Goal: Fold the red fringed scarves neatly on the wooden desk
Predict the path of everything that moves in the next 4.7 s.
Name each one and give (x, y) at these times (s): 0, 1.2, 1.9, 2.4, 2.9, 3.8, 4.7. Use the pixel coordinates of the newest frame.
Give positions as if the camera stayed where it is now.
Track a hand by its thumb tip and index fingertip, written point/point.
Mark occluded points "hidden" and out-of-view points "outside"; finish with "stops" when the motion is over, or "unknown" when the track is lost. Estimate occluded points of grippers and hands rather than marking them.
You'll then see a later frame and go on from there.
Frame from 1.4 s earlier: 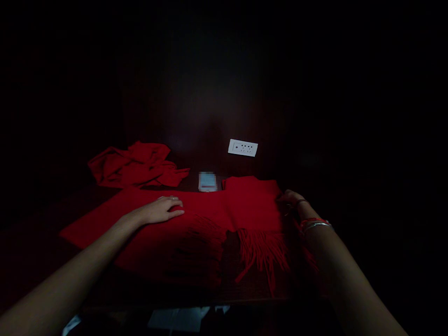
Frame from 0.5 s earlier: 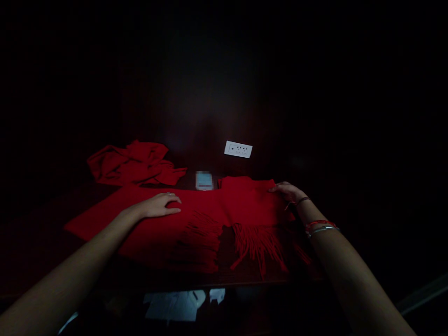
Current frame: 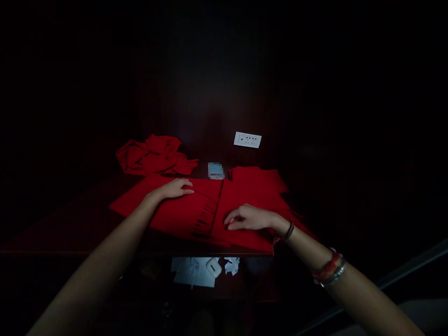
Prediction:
red fringed scarf: (214, 207) (211, 200) (217, 202) (221, 204) (221, 200) (224, 205) (220, 205)
left hand: (194, 192)/(192, 192) (208, 172)/(207, 168) (220, 202)/(227, 191) (222, 204)/(226, 203) (218, 197)/(219, 198) (225, 193)/(224, 181) (216, 203)/(215, 197)
right hand: (229, 226)/(223, 223) (232, 196)/(227, 198) (239, 194)/(237, 196) (239, 188)/(236, 190) (231, 181)/(227, 184) (262, 209)/(261, 205) (239, 204)/(235, 199)

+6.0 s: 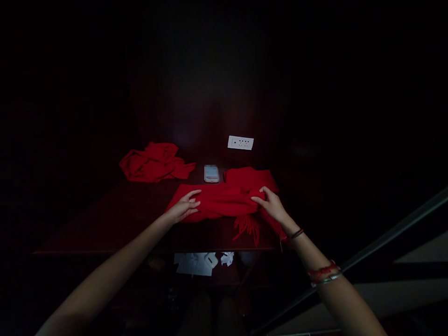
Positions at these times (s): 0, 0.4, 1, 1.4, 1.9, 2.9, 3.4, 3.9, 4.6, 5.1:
red fringed scarf: (218, 202) (220, 209) (220, 213) (213, 211) (208, 214) (200, 210) (202, 212) (201, 209) (206, 220) (203, 220)
left hand: (204, 204)/(203, 192) (204, 214)/(207, 199) (187, 222)/(195, 201) (181, 203)/(187, 186) (186, 195)/(180, 186) (169, 186)/(167, 183) (180, 191)/(180, 183) (212, 233)/(213, 216) (199, 244)/(205, 232) (188, 207)/(188, 196)
right hand: (254, 197)/(260, 196) (254, 191)/(258, 188) (247, 226)/(247, 212) (246, 207)/(248, 207) (240, 198)/(242, 202) (218, 216)/(220, 211) (231, 209)/(225, 196) (230, 218)/(224, 205) (223, 209)/(222, 203) (216, 198)/(217, 189)

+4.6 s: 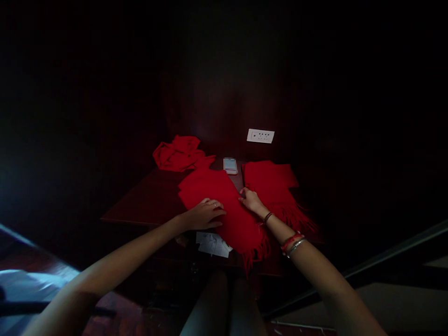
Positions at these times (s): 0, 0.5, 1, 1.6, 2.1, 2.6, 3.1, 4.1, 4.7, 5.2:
left hand: (220, 226)/(225, 217) (210, 195)/(210, 185) (205, 196)/(199, 182) (195, 202)/(195, 184) (197, 180)/(197, 173) (190, 180)/(193, 176) (202, 185)/(200, 179) (189, 186)/(193, 185) (199, 198)/(199, 188) (198, 190)/(191, 174)
right hand: (241, 199)/(240, 194) (235, 189)/(236, 180) (223, 188)/(229, 179) (219, 186)/(223, 177) (222, 181)/(228, 175) (231, 178)/(232, 177) (213, 186)/(222, 180) (237, 180)/(235, 175) (217, 191)/(222, 182) unknown

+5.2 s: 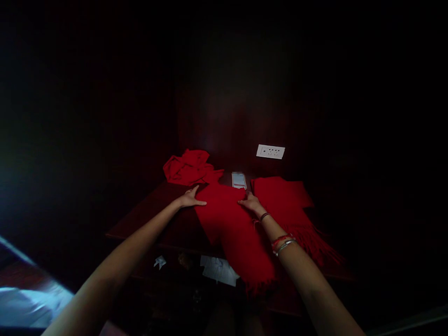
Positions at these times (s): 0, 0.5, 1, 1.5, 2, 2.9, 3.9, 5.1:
red fringed scarf: (231, 227) (235, 226) (315, 193) (295, 211) (290, 211) (290, 208) (287, 209) (284, 210)

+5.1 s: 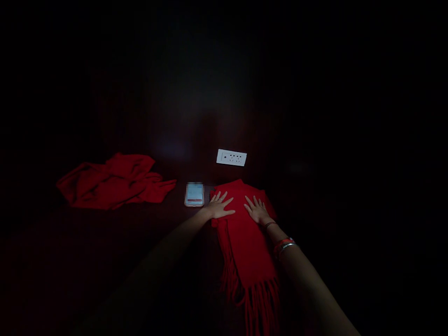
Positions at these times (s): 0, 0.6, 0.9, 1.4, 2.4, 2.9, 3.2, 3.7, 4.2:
red fringed scarf: (115, 183) (115, 183) (115, 183) (115, 183) (115, 181) (124, 163) (169, 163) (168, 253) (151, 242)

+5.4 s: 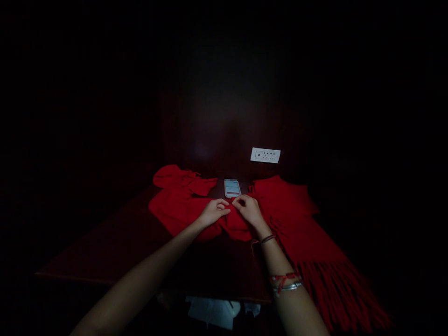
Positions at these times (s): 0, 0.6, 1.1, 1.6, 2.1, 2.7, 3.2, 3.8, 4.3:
red fringed scarf: (214, 219) (214, 220) (218, 208) (226, 212) (226, 225) (228, 225) (241, 217) (217, 196) (218, 211)
left hand: (231, 211)/(229, 207) (224, 206)/(226, 208) (203, 187)/(202, 190) (203, 187)/(201, 184) (230, 196)/(224, 182) (229, 209)/(225, 195) (245, 203)/(242, 195) (194, 175)/(191, 171) (222, 198)/(224, 200)
right hand: (235, 201)/(232, 203) (235, 198)/(233, 200) (265, 187)/(266, 191) unknown

